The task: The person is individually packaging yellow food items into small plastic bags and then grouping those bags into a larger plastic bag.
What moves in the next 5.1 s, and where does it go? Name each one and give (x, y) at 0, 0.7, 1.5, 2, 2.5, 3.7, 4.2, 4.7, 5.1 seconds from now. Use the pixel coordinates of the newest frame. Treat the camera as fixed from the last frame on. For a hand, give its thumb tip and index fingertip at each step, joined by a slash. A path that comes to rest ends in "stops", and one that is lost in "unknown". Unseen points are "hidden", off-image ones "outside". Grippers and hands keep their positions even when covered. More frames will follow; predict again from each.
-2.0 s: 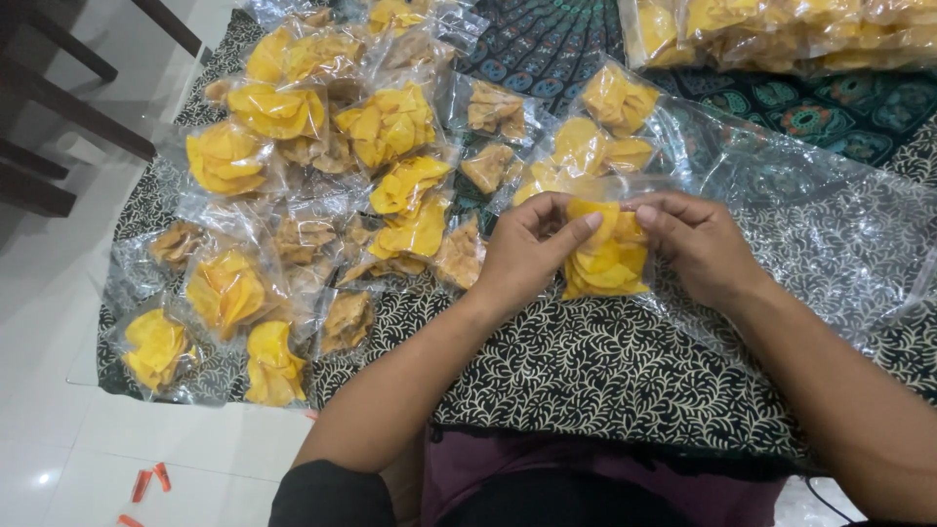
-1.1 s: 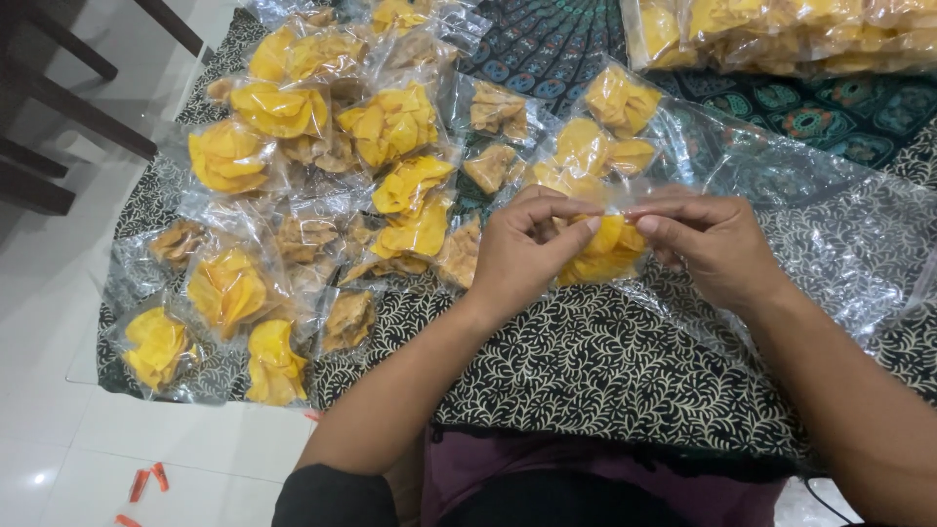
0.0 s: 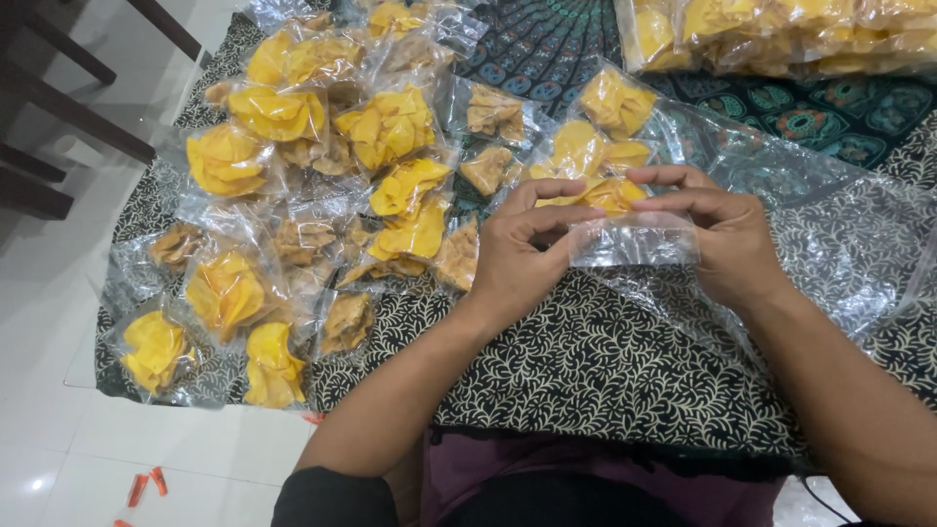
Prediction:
small clear packet of yellow chips: (609, 205) (602, 189) (598, 190) (594, 194) (586, 200) (579, 211) (895, 117) outside outside
large clear zip bag: (747, 222) (747, 222) (747, 222) (747, 222) (747, 222) (747, 222) (747, 222) (735, 238) (736, 228)
left hand: (593, 229)/(599, 211) (592, 217)/(590, 206) (589, 212)/(584, 197) (587, 214)/(581, 202) (577, 217)/(533, 161) (589, 216)/(538, 174) (630, 260)/(633, 237) (786, 319)/(773, 244) (758, 281)/(760, 239)
right hand: (640, 222)/(642, 205) (626, 221)/(630, 205) (627, 216)/(632, 216) (637, 198)/(644, 212) (622, 208)/(635, 215) (601, 231)/(600, 212) (876, 156)/(913, 118) outside outside

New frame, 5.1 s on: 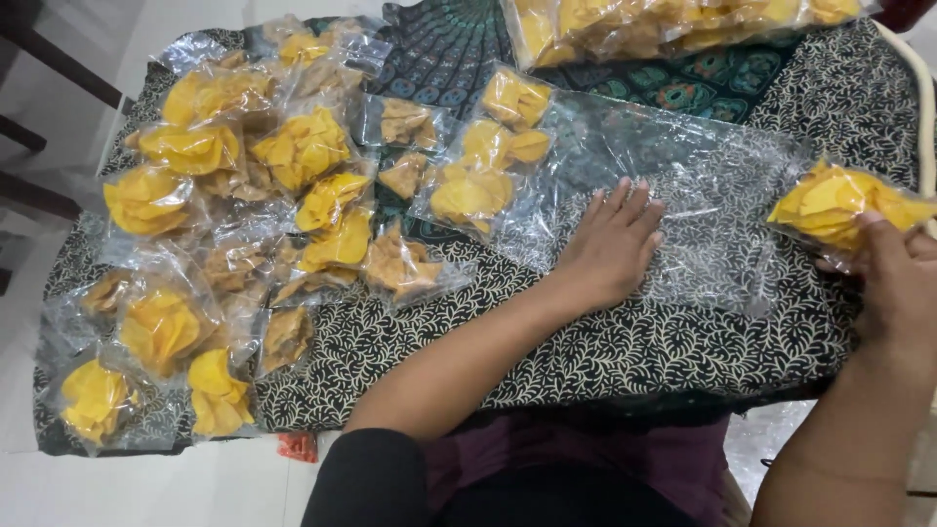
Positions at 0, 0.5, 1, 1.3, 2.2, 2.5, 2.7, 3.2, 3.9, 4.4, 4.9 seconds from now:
small clear packet of yellow chips: (842, 208) (752, 190) (637, 174) (601, 134) (588, 111) (585, 110) (579, 109) stops
large clear zip bag: (627, 192) (628, 188) (625, 200) (618, 196) (616, 178) (617, 178) (615, 178) (613, 177) (627, 187) stops
left hand: (663, 238)/(662, 201) (665, 223)/(672, 178) (654, 311)/(632, 277) (623, 281)/(611, 298) (626, 279)/(620, 292) (625, 279)/(617, 292) (624, 281)/(619, 292) (623, 281)/(620, 290) (622, 281)/(617, 290) (622, 275)/(618, 287) (626, 293)/(614, 295)
right hand: (867, 215)/(869, 208) (778, 199)/(800, 178) (661, 173)/(669, 177) (623, 133)/(631, 142) (607, 138)/(630, 114) (611, 135)/(625, 116) (613, 135)/(624, 111) (610, 146)/(618, 119) (655, 156)/(688, 180) unknown

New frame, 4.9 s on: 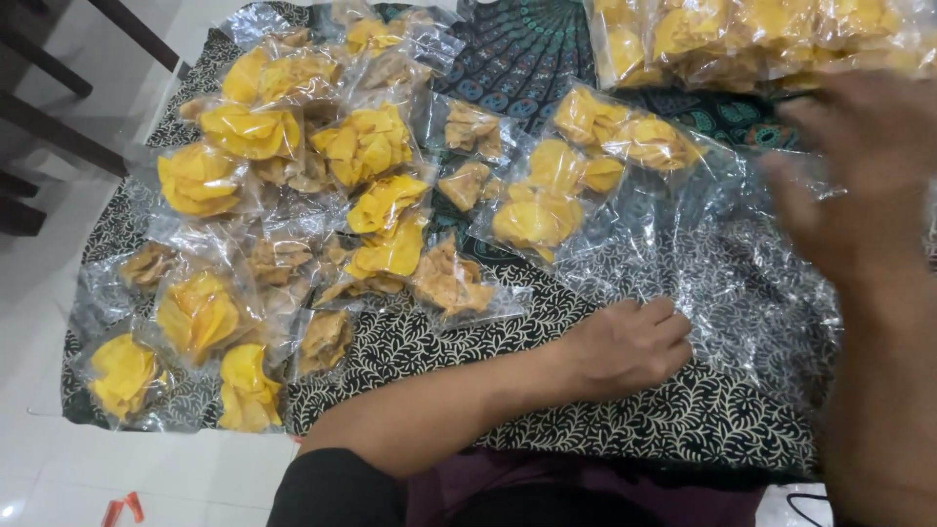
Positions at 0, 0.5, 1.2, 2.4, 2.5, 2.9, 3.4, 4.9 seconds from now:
small clear packet of yellow chips: (362, 145) (362, 145) (383, 135) (585, 204) (589, 199) (596, 209) (607, 216) (587, 229)
left hand: (679, 351)/(663, 350) (556, 180)/(528, 198) (418, 161)/(368, 100) (525, 193)/(536, 190) (525, 196)/(540, 198) (575, 231)/(565, 203) (594, 256)/(577, 214) (595, 267)/(569, 231)
right hand: (783, 150)/(797, 105) (689, 204)/(683, 185) (717, 179)/(707, 184) (610, 209)/(603, 188) (629, 193)/(618, 176) (629, 211)/(646, 182) (607, 241)/(638, 190) (592, 239)/(607, 212)

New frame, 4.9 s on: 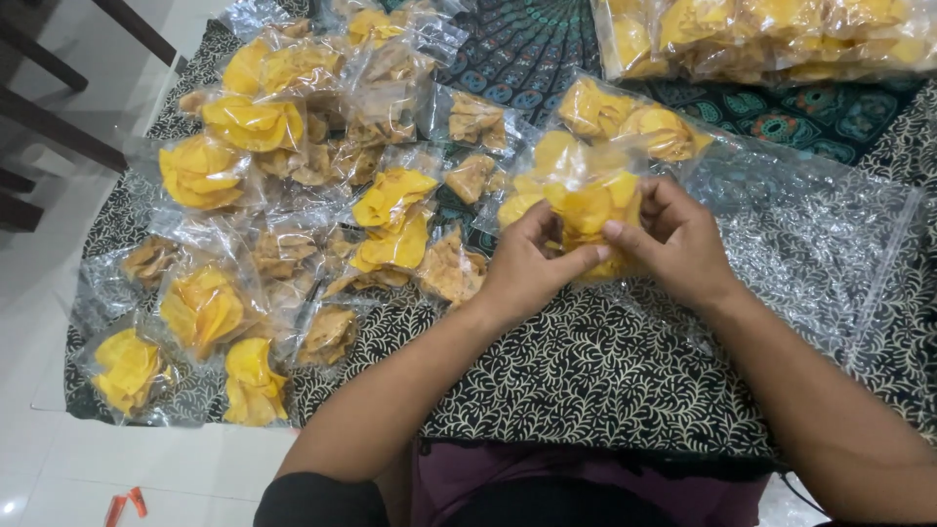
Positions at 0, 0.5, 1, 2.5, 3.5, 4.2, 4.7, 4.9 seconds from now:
small clear packet of yellow chips: (597, 217) (608, 219) (609, 229) (598, 238) (598, 239) (608, 200) (592, 195) (591, 195)
left hand: (606, 254)/(580, 218) (612, 252)/(594, 200) (592, 222)/(588, 189) (587, 221)/(583, 205) (586, 214)/(580, 206) (586, 220)/(586, 206) (575, 202)/(567, 194) (574, 203)/(564, 199)
right hand: (602, 227)/(617, 200) (640, 197)/(633, 185) (650, 193)/(638, 183) (636, 205)/(630, 194) (631, 206)/(632, 195) (647, 210)/(651, 205) (618, 209)/(625, 197) (619, 205)/(625, 199)

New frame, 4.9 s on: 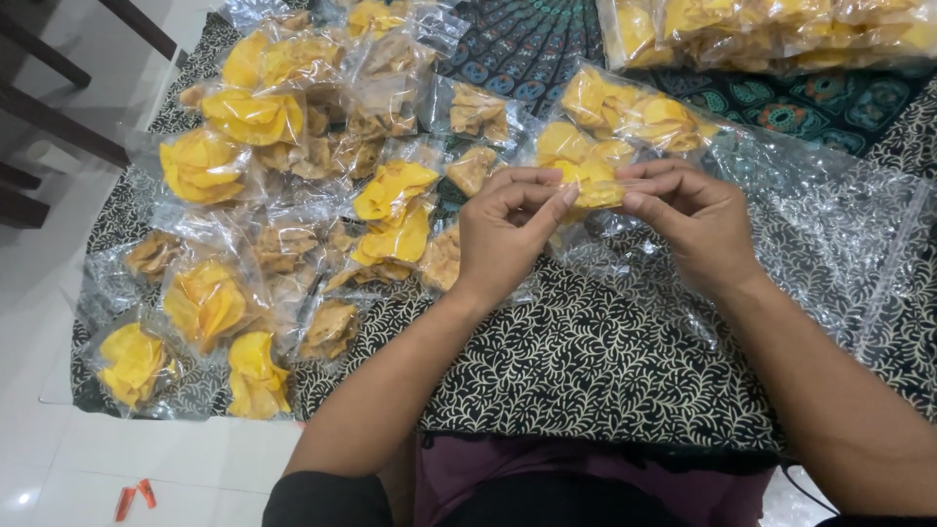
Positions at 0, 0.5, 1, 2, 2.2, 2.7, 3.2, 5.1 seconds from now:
small clear packet of yellow chips: (591, 187) (593, 188) (585, 189) (582, 180) (583, 179) (561, 173) (565, 200) (904, 262)
left hand: (574, 196)/(564, 192) (572, 199)/(554, 205) (561, 210)/(555, 203) (558, 189)/(526, 164) (562, 201)/(568, 176) (557, 194)/(539, 179) (595, 212)/(563, 198) (649, 324)/(656, 289)
right hand: (620, 197)/(626, 191) (625, 191)/(636, 202) (613, 202)/(631, 189) (625, 211)/(645, 180) (632, 209)/(656, 178) (599, 213)/(600, 192) (601, 209)/(618, 195) (936, 274)/(932, 274)

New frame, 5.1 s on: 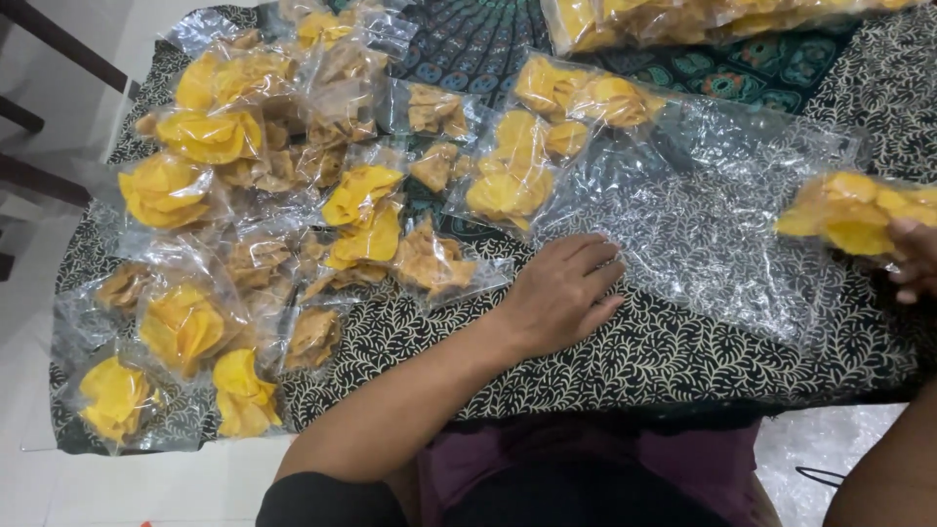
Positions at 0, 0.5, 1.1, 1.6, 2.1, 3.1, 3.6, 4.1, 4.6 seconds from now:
small clear packet of yellow chips: (857, 214) (721, 207) (627, 177) (621, 172) stops
left hand: (623, 302)/(625, 267) (618, 275)/(616, 281) (621, 275)/(621, 281) (626, 276)/(623, 283) (625, 272)/(619, 285) (639, 288)/(636, 211) (638, 289)/(641, 217) stops
right hand: (887, 222)/(885, 222) (772, 218)/(770, 210) (696, 239)/(682, 224) (662, 208)/(657, 206) (665, 201)/(652, 201) (671, 189)/(668, 202) (692, 197)/(695, 208) (872, 96)/(820, 130) (823, 125)/(827, 145)

